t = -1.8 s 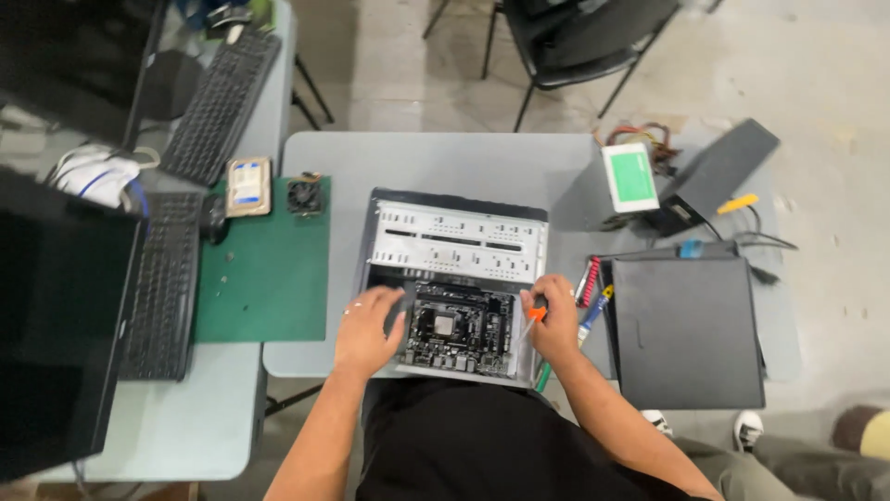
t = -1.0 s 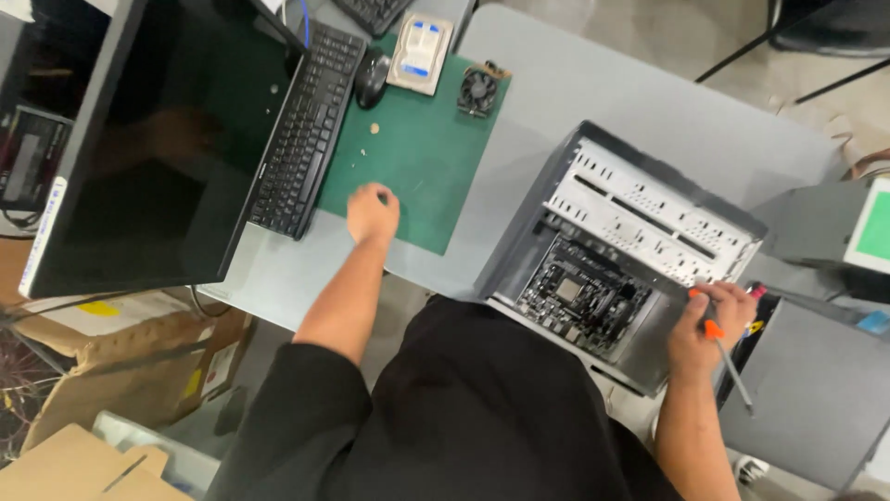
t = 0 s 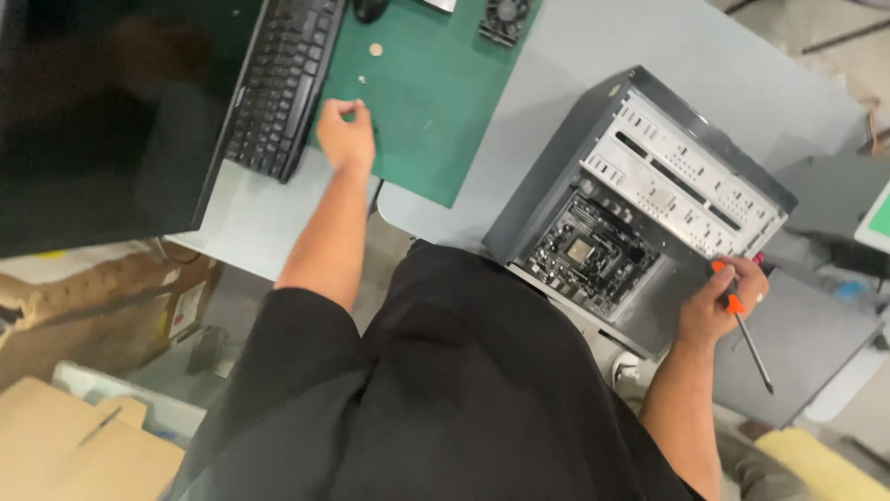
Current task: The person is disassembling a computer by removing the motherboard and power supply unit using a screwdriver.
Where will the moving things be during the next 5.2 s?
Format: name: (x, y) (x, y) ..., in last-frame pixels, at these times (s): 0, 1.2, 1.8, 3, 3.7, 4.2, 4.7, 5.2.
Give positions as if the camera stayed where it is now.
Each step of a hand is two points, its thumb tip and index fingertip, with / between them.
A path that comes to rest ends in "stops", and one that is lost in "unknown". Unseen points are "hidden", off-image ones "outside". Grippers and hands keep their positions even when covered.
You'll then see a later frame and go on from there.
orange and black screwdriver: (740, 317) (696, 293) (611, 292) (592, 282) (572, 283) (587, 274) (580, 274) (572, 275)
left hand: (356, 103)/(354, 110) (382, 128)/(370, 117) (557, 215)/(559, 208) (559, 215)/(571, 204) (563, 219)/(574, 207) (563, 246)/(578, 241) (562, 282)/(576, 266) (577, 285)/(622, 257)
right hand: (734, 270)/(721, 263) (679, 277)/(684, 294) (611, 297)/(612, 286) (590, 281)/(599, 276) (578, 310)/(580, 304) (579, 264)/(606, 278) (595, 292)/(602, 281) (585, 297)/(599, 281)

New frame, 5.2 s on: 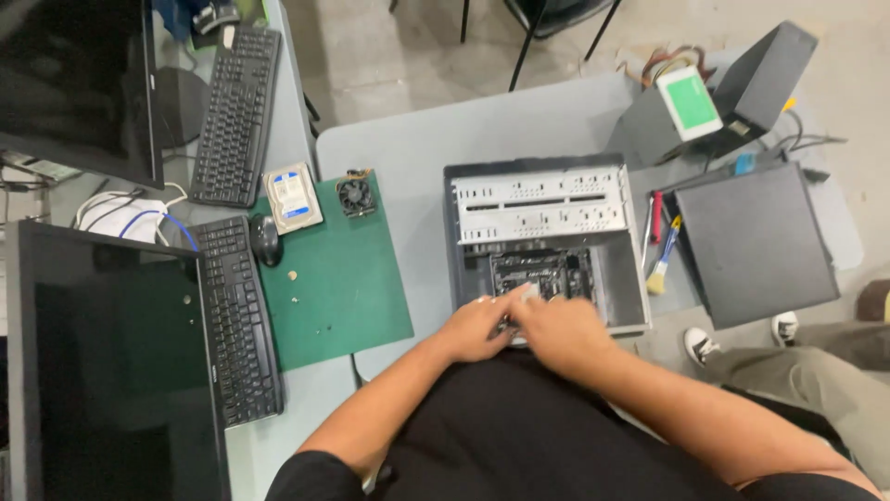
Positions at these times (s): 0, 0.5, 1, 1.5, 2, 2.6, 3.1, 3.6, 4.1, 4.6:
orange and black screwdriver: (506, 326) hidden hidden hidden hidden (516, 338) (514, 344) (520, 330) stops
left hand: (514, 330)/(528, 287) (516, 340)/(513, 282) (532, 344)/(529, 334) (531, 337)/(531, 329) (530, 338)/(529, 326) (537, 349)/(535, 336) (531, 352)/(528, 334) (525, 345)/(526, 323) (529, 345)/(525, 325) (533, 351)/(523, 332)
right hand: (528, 334)/(529, 314) (534, 336)/(529, 318) (535, 342)/(529, 320) (526, 342)/(532, 319) (529, 336)/(521, 312) (530, 345)/(529, 323) (521, 336)/(534, 318) (524, 342)/(548, 337) (524, 341)/(552, 335) (527, 348)/(540, 322)

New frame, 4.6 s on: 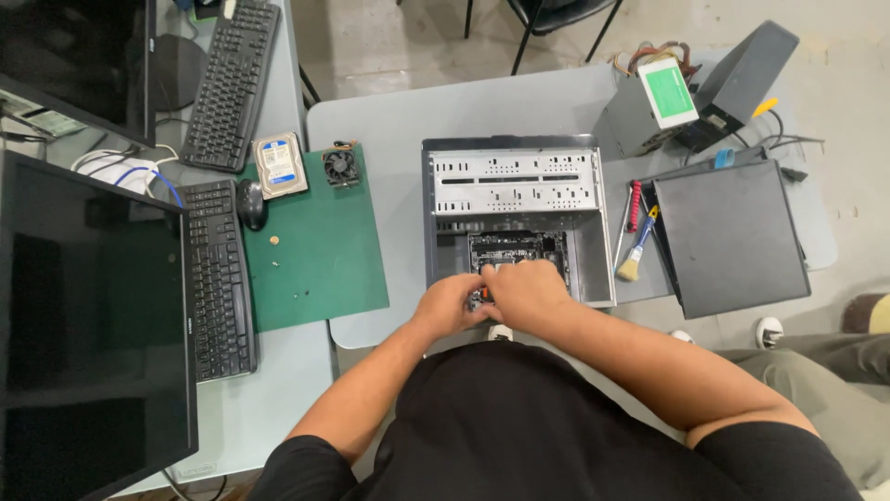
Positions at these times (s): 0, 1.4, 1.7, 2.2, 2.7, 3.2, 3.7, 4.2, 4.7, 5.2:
orange and black screwdriver: (484, 292) (482, 291) (480, 288) (477, 291) (476, 279) (523, 277) (600, 290) (599, 284) (598, 281) (592, 286)
left hand: (492, 313)/(485, 295) (487, 306)/(481, 292) (487, 305)/(484, 289) (483, 302)/(488, 270) (478, 303)/(481, 243) (288, 288)/(395, 293) (472, 266)/(504, 265) (508, 323)/(506, 281) (510, 310)/(508, 303) (509, 314)/(501, 303)
right hand: (487, 310)/(502, 286) (497, 302)/(501, 291) (484, 301)/(502, 291) (482, 300)/(490, 285) (475, 289)/(491, 281) (517, 277)/(528, 269) (597, 287)/(618, 287) (595, 287)/(611, 275) (594, 289)/(606, 275) (591, 293)/(603, 281)

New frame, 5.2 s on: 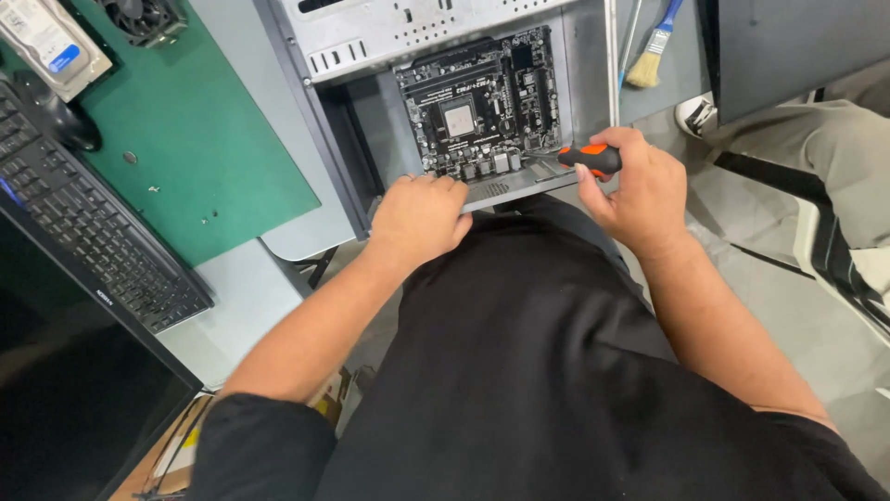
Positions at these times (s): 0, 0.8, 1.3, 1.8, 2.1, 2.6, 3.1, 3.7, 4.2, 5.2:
orange and black screwdriver: (581, 157) (563, 180) (558, 192) (555, 185) (559, 185) (563, 190) (560, 184) (559, 185) (564, 190) (573, 197)
left hand: (468, 218)/(457, 196) (494, 225)/(484, 188) (559, 202)/(565, 170) (557, 209)/(561, 180) (566, 201)/(576, 165) (564, 213)/(564, 180) (559, 221)/(574, 172) (573, 214)/(568, 196) (566, 193)/(561, 167) (570, 198)/(552, 181)
right hand: (580, 170)/(599, 146) (566, 196)/(569, 171) (574, 212)/(582, 186) (568, 209)/(583, 184) (559, 192)/(600, 200) (557, 214)/(588, 174) (572, 202)/(590, 164) (571, 176)/(600, 172) (558, 203)/(602, 184) (581, 226)/(589, 187)

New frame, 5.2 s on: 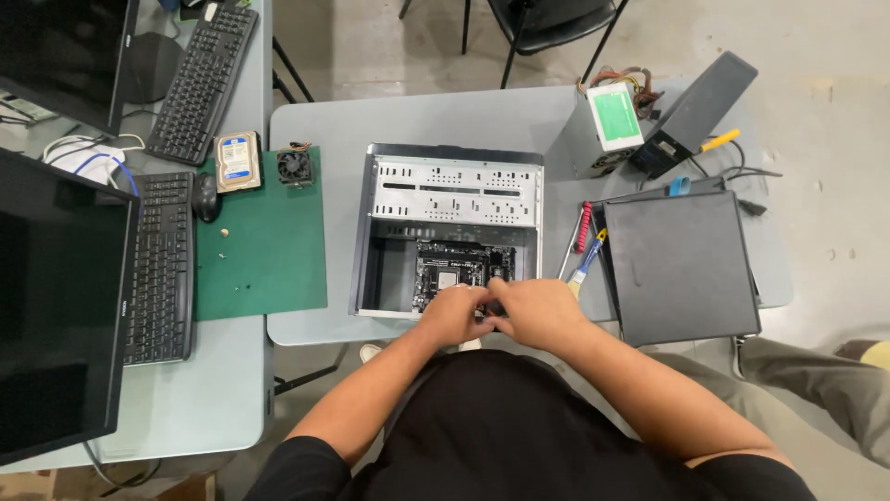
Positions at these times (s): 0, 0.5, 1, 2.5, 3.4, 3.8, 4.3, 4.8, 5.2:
orange and black screwdriver: (492, 305) (482, 315) (490, 297) (571, 264) (586, 279) stops
left hand: (495, 322)/(487, 310) (494, 323)/(493, 309) (494, 316)/(489, 299) (493, 316)/(498, 272) (348, 338)/(349, 347) (235, 307)/(231, 298) (240, 285)/(237, 288) (234, 280)/(226, 270) (314, 241)/(317, 236)
right hand: (493, 321)/(503, 302) (484, 316)/(488, 299) (479, 309)/(508, 300) (592, 250)/(612, 257) (580, 290)/(598, 288) (601, 297)/(609, 298) (530, 360)/(536, 350) (516, 399)/(509, 401) (604, 284)/(597, 284)

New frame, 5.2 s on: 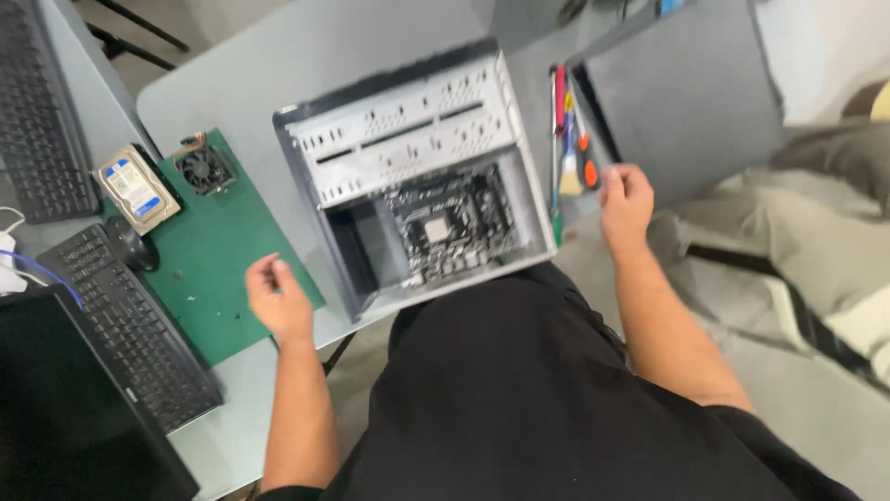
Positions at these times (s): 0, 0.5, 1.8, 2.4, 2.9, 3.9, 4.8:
power supply unit with green label: hidden outside (433, 304) (403, 306) (407, 262) (361, 268) (364, 273)
left hand: (275, 265)/(275, 259) (344, 354)/(347, 342) (404, 397)/(382, 224) (382, 330)/(364, 238) (401, 267)/(361, 249) (385, 301)/(354, 275) (392, 271)/(372, 241)
right hand: (610, 176)/(602, 180) outside (453, 329)/(486, 198) (442, 317)/(447, 267) (419, 248)/(435, 224) (370, 203)/(375, 213) (418, 211)/(442, 175)

